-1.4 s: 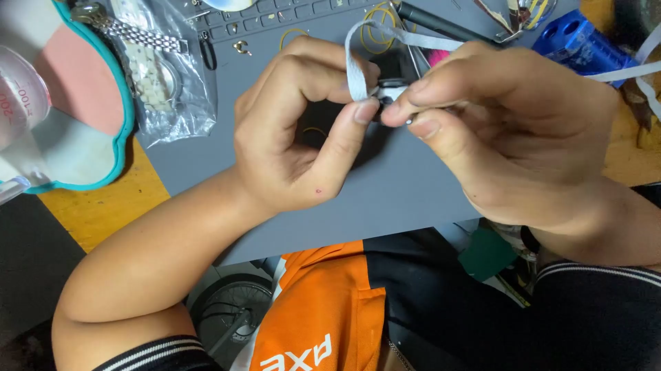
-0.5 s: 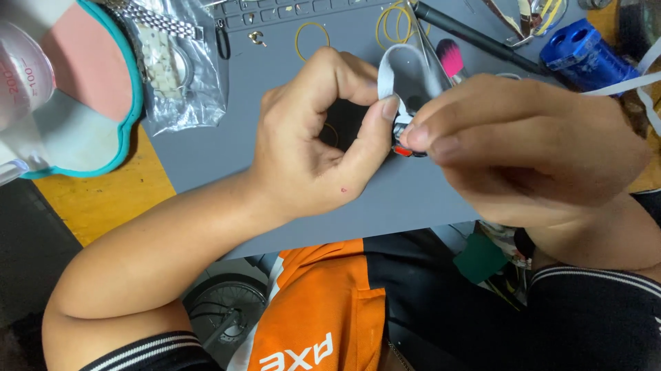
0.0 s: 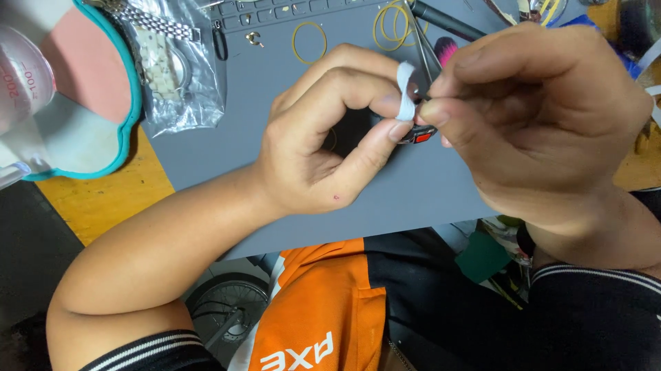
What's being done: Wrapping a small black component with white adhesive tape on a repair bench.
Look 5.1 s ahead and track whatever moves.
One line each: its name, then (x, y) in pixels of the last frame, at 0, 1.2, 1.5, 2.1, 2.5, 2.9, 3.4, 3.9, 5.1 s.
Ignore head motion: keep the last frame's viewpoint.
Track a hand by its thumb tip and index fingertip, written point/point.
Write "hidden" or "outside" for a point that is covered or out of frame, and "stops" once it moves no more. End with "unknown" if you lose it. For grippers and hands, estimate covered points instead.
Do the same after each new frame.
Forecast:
black digital watch with red buttons: (415, 128) (425, 118) (430, 114) (401, 113) (397, 111) (418, 116) (411, 115) (411, 112) (412, 118)
long white tape strip: (406, 91) (452, 59) (450, 56) (434, 75) (424, 80) (438, 71) (419, 89) (424, 91) (424, 89)
left hand: (402, 118)/(404, 111) (408, 124)/(409, 115) (413, 127)/(421, 116) (419, 115)/(423, 82) (414, 102)/(414, 89) (410, 96)/(405, 97) (405, 96)/(404, 96) (400, 91)/(407, 80) (398, 94)/(398, 98)
right hand: (424, 98)/(479, 62) (448, 78)/(490, 28) (436, 73)/(494, 40) (434, 94)/(490, 54) (424, 102)/(461, 62) (432, 90)/(471, 55) (432, 97)/(443, 104) (434, 67)/(451, 92) (416, 70)/(464, 85)

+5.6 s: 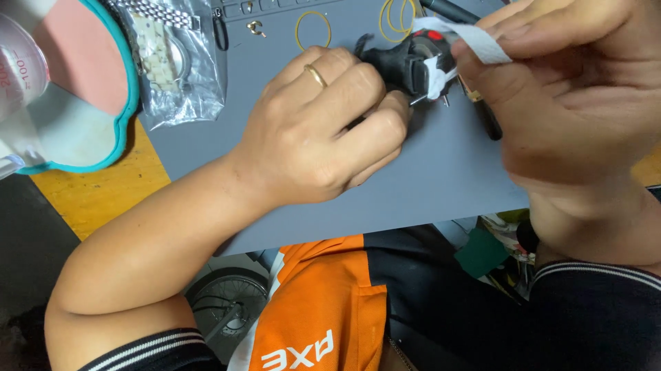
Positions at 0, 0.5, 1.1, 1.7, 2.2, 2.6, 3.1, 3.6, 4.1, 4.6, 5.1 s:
black digital watch with red buttons: (426, 64) (435, 79) (427, 94) (381, 74) (369, 73) (366, 65) (375, 63) (381, 63) (383, 64) (372, 68) (367, 76)
long white tape strip: (477, 43) (459, 59) (454, 63) (474, 20) (421, 54) (412, 58) (420, 69) (412, 68) (406, 78) (404, 84) (402, 95)
left hand: (392, 100)/(385, 110) (393, 83)/(385, 107) (375, 86)/(376, 102) (406, 100)/(398, 41) (387, 99)/(395, 43) (351, 67)/(400, 63) (392, 105)/(412, 14) (385, 79)/(413, 21) (388, 79)/(411, 32) (393, 75)/(414, 45) (386, 82)/(410, 50)
right hand: (457, 40)/(514, 49) (481, 16)/(475, 34) (465, 16)/(472, 51) (496, 28)/outside (446, 75)/(438, 91) (424, 96)/(403, 89) (427, 101)/(420, 93) (413, 102)/(426, 107) (397, 112)/(418, 132) (406, 119)/(429, 124) (414, 111)/(434, 128)

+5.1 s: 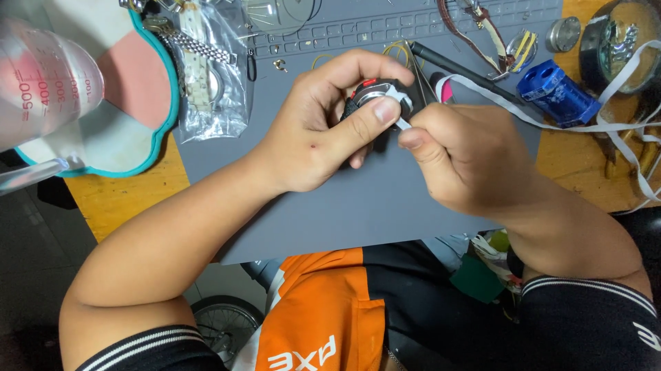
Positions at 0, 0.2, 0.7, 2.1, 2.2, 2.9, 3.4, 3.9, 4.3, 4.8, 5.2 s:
black digital watch with red buttons: (376, 101) (373, 102) (374, 106) (379, 89) (375, 85) (386, 115) (384, 119) (378, 111) (376, 110) (374, 98) (387, 98)
long white tape strip: (401, 120) (400, 124) (409, 128) (421, 96) (418, 90) (425, 96) (416, 104) (416, 104) (413, 111) (410, 106) (416, 114)
left hand: (390, 105)/(407, 84) (385, 108)/(404, 87) (388, 114)/(407, 92) (392, 110)/(385, 68) (388, 102)/(381, 63) (383, 109)/(404, 88) (410, 145)/(425, 81) (407, 136)/(410, 78) (401, 132)/(404, 73) (397, 120)/(402, 57) (392, 115)/(401, 52)
right hand: (410, 131)/(426, 146) (415, 132)/(423, 147) (432, 133)/(425, 138) (455, 96)/(437, 90) (447, 99)/(443, 100) (440, 89)/(424, 106) (432, 106)/(429, 119) (438, 117)/(436, 125) (432, 131)/(433, 135) (426, 123)/(428, 128) (429, 128)/(427, 124)

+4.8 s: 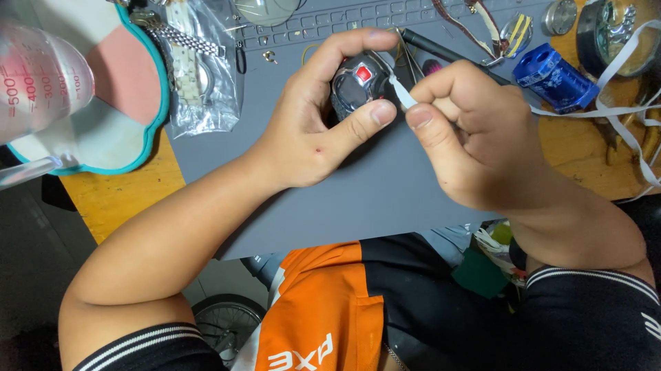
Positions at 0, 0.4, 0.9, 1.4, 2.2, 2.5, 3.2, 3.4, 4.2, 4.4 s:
black digital watch with red buttons: (362, 83) (376, 84) (369, 80) (375, 105) (386, 151) (388, 170) (359, 103) (354, 94) (368, 90) (369, 97)
long white tape strip: (401, 93) (408, 100) (407, 94) (403, 118) (416, 154) (414, 180) (371, 98) (367, 85) (392, 91) (393, 95)
left hand: (386, 106)/(389, 40) (381, 100)/(389, 36) (375, 84)/(383, 47) (380, 101)/(397, 79) (406, 183)/(397, 121) (410, 196)/(429, 159) (383, 134)/(383, 74) (375, 120)/(377, 67) (381, 107)/(379, 54) (381, 111)/(377, 61)
right hand: (418, 109)/(420, 115) (421, 114)/(419, 111) (432, 91)/(426, 98) (421, 110)/(444, 125) (423, 110)/(466, 127) (411, 117)/(444, 147) (387, 105)/(402, 85) (417, 85)/(409, 85) (412, 125)/(409, 127) (408, 126)/(407, 130)

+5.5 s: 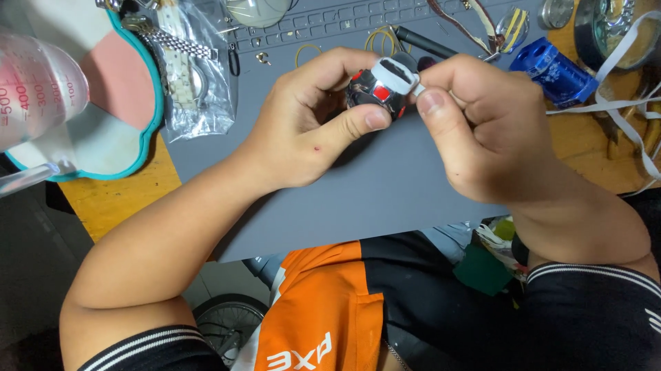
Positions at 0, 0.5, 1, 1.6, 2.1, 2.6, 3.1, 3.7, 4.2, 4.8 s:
black digital watch with red buttons: (377, 91) (372, 92) (368, 112) (382, 107) (391, 125) (390, 124) (393, 126) (391, 122) (389, 103) (380, 93)
long white tape strip: (395, 78) (391, 83) (387, 100) (391, 108) (409, 116) (406, 115) (414, 114) (406, 112) (400, 92) (393, 89)
left hand: (386, 115)/(390, 74) (392, 116)/(362, 87) (391, 132)/(350, 98) (366, 130)/(402, 66) (379, 139)/(408, 87) (373, 136)/(402, 97) (374, 137)/(406, 100) (375, 132)/(400, 90) (379, 123)/(388, 71) (393, 123)/(384, 64)
right hand: (431, 93)/(422, 113) (432, 101)/(416, 107) (378, 143)/(413, 112) (390, 145)/(418, 101) (410, 145)/(446, 88) (447, 110)/(433, 91) (467, 106)/(432, 70) (435, 123)/(435, 101) (397, 133)/(426, 86) (406, 115)/(418, 82)

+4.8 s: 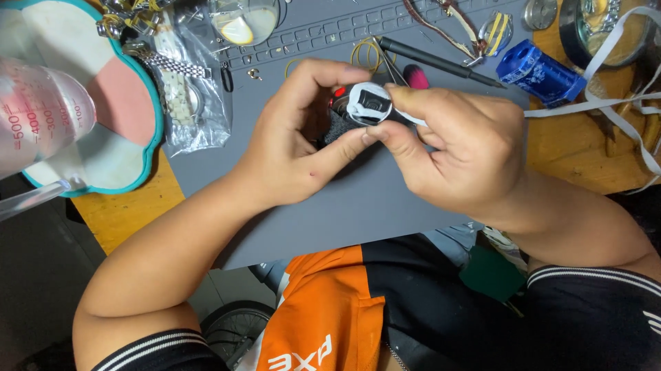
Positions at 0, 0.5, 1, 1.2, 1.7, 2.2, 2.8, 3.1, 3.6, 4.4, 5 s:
black digital watch with red buttons: (357, 106) (351, 95) (351, 107) (360, 111) (367, 104) (369, 108) (360, 126) (358, 130) (358, 128) (350, 99) (344, 97)
long white tape strip: (370, 101) (364, 89) (360, 99) (366, 102) (370, 102) (365, 106) (356, 131) (354, 133) (363, 130) (368, 92) (369, 85)
left hand: (371, 134)/(360, 78) (355, 118)/(367, 61) (361, 126)/(354, 56) (366, 154)/(359, 52) (364, 138)/(373, 69) (375, 141)/(360, 80) (381, 139)/(358, 104) (388, 159)/(354, 112) (353, 158)/(364, 102) (358, 120)/(362, 77) (361, 105)/(359, 83)
right hand: (383, 126)/(395, 93) (393, 101)/(381, 82) (382, 120)/(379, 95) (366, 138)/(375, 98) (393, 121)/(391, 90) (396, 128)/(396, 85) (373, 143)/(379, 92) (402, 133)/(377, 91) (379, 143)/(377, 107) (377, 118)/(375, 98) (393, 119)/(384, 129)

